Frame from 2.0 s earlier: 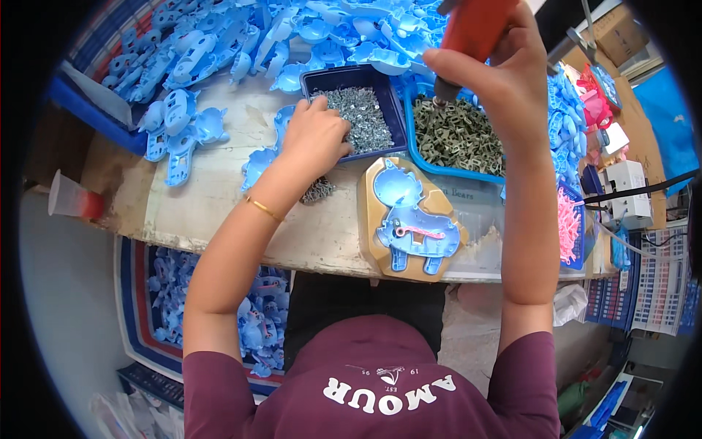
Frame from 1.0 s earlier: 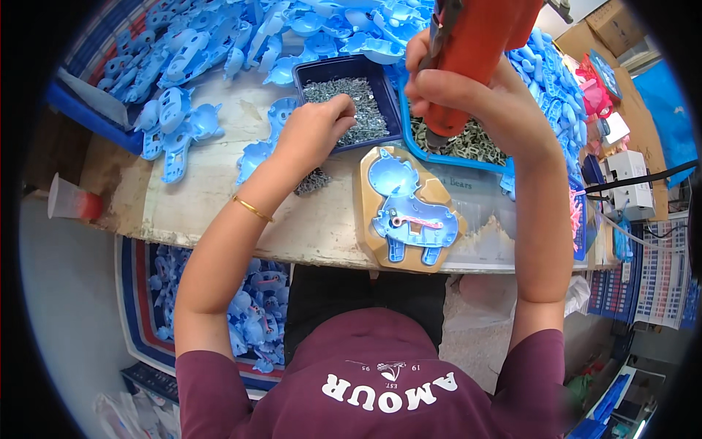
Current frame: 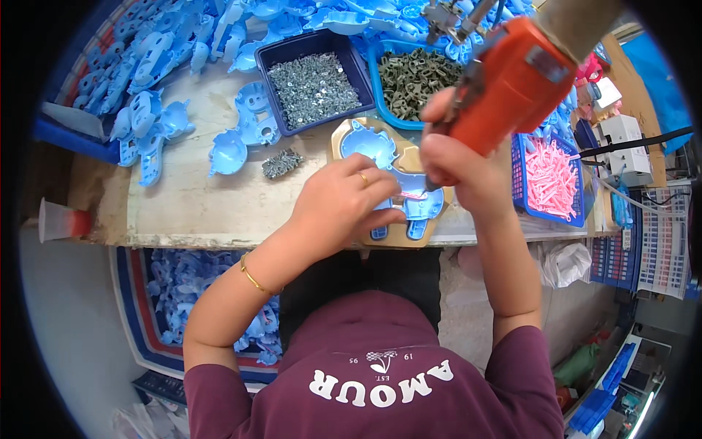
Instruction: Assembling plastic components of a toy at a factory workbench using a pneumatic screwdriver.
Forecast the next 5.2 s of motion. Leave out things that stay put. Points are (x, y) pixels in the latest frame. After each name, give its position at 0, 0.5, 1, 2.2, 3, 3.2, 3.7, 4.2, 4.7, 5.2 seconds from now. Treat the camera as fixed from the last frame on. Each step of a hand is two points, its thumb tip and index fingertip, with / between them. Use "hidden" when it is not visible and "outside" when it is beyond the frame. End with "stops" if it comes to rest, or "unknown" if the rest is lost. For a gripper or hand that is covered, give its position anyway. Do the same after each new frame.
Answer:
orange electric screwdriver: (505, 93) (506, 107) (501, 107) hidden (449, 6) stops
black and silver pneumatic tool: (466, 20) (466, 20) (466, 20) (485, 55) (485, 87) (499, 28) outside stops
blue toy shell with pink lever: (393, 184) (393, 184) (393, 184) (393, 184) (393, 184) (387, 185) (206, 306) hidden hidden hidden
small blue toy leg: hidden hidden hidden hidden hidden hidden (458, 50) (419, 184) (420, 203) (416, 212)
left hand: (396, 212)/(392, 191) (400, 224)/(400, 203) (398, 222)/(402, 203) (369, 229)/(380, 206) (374, 228)/(381, 208) (375, 226)/(377, 211) (194, 329)/(179, 283) (381, 228)/(406, 200) (398, 236)/(420, 220) (407, 264)/(416, 240)
right hand: (421, 144)/(423, 108) (437, 139)/(441, 112) (429, 137)/(442, 120) unknown

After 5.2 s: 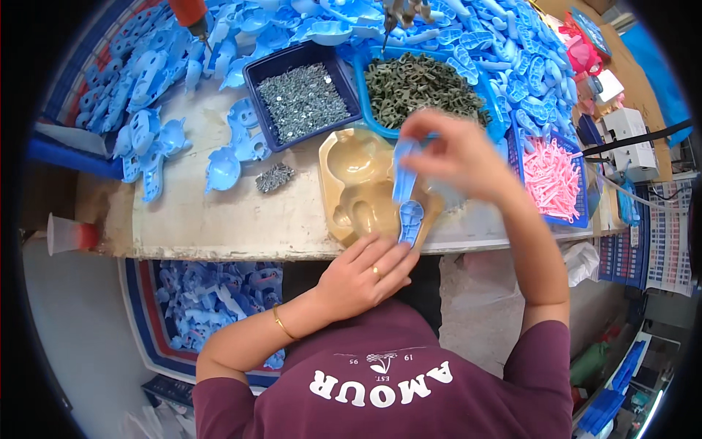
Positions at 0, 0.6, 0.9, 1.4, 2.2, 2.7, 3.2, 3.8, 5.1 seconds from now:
blue animal-shaped toy shell: (240, 145) (236, 140) (223, 182) (371, 189) (395, 192) (386, 193) stops
small blue toy leg: (410, 222) (411, 239) stops
small blue toy leg: (405, 170) (372, 223) (372, 238) stops
small dark green clip: hidden hidden hidden hidden hidden hidden (444, 90) (410, 203) (412, 204)
left hand: (404, 273)/(412, 249) (226, 182)/(218, 166) (189, 217)/(190, 211) (307, 231)/(299, 174) (398, 238)/(405, 187) (401, 240)/(404, 194) (402, 239)/(403, 190) (399, 200)/(400, 194) (404, 195)/(406, 195)
right hand: (411, 153)/(410, 132) (377, 206)/(377, 189) (368, 216)/(361, 190) (398, 230)/(383, 161) (418, 229)/(415, 186) (442, 118)/(441, 106) (450, 91)/(440, 79) (462, 193)/(454, 179) (562, 159)/(559, 151)

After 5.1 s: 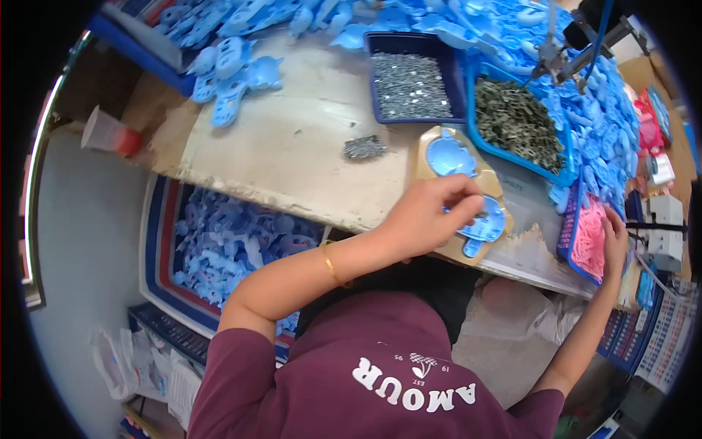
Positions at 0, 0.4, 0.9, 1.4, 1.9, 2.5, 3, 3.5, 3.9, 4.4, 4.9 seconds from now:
orange electric screwdriver: outside outside outside outside outside outside outside outside outside (554, 38) (576, 117)
small dark green clip: (480, 214) (459, 204) (465, 212) (454, 200) hidden hidden hidden hidden hidden hidden hidden
pink plastic lever: hidden (546, 201) (471, 214) (454, 209) (442, 202) (450, 209) (451, 206) (472, 211) stops
left hand: (478, 204)/(477, 204) (460, 190)/(459, 196) (466, 200)/(462, 207) (435, 159)/(437, 152) (431, 225)/(439, 207) (429, 233)/(438, 210) (429, 230)/(441, 206) (414, 105)/(413, 105) (417, 102)/(420, 101) (434, 130)/(431, 122) (461, 216)/(451, 199)
right hand: (603, 217)/(602, 209) (557, 212)/(552, 205) (484, 224)/(485, 210) (466, 215)/(470, 208) (450, 209)/(454, 205) (472, 225)/(477, 219) (478, 206)/(481, 194) outside outside (515, 48)/(496, 37) (512, 127)/(511, 93)

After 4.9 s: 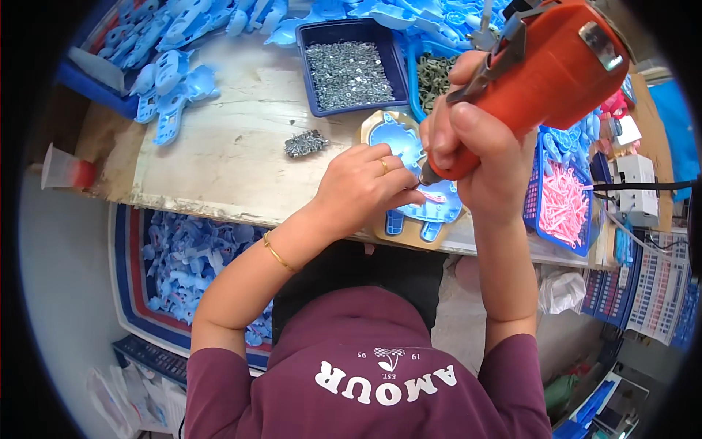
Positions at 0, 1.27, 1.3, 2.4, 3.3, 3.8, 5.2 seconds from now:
orange electric screwdriver: (532, 86) (523, 116) (523, 115) hidden outside stops
black and silver pneumatic tool: (500, 48) (500, 48) (500, 48) (503, 111) outside stops
blue animal-shaped toy shell: (417, 187) (417, 187) (417, 187) (417, 187) (222, 269) hidden hidden
small blue toy leg: hidden hidden hidden hidden hidden (517, 79) (433, 230)
left hand: (419, 201)/(406, 185) (418, 222)/(424, 201) (419, 222)/(425, 200) (387, 222)/(398, 203) (198, 292)/(190, 263) (361, 234)/(383, 192) (352, 247)/(371, 238)
right hand: (458, 101)/(456, 66) (473, 128)/(483, 111) (471, 127)/(480, 109) (520, 37)/outside (533, 32)/(523, 30) (517, 70)/(526, 65) (399, 200)/(396, 184)

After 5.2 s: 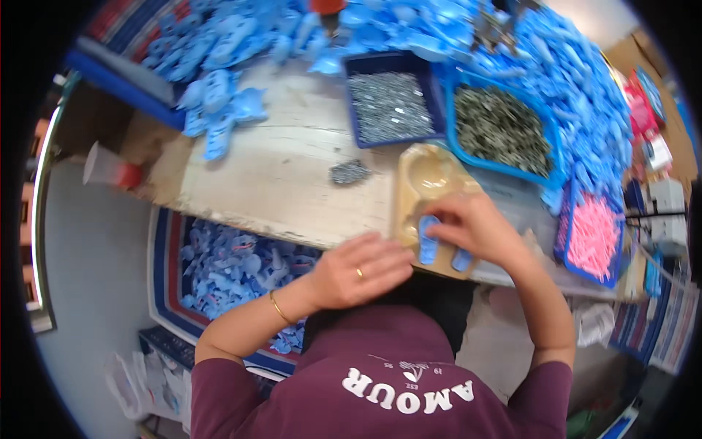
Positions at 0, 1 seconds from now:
blue animal-shaped toy shell: (230, 120) (401, 228)
left hand: (385, 270)/(403, 263) (434, 297)/(445, 276)

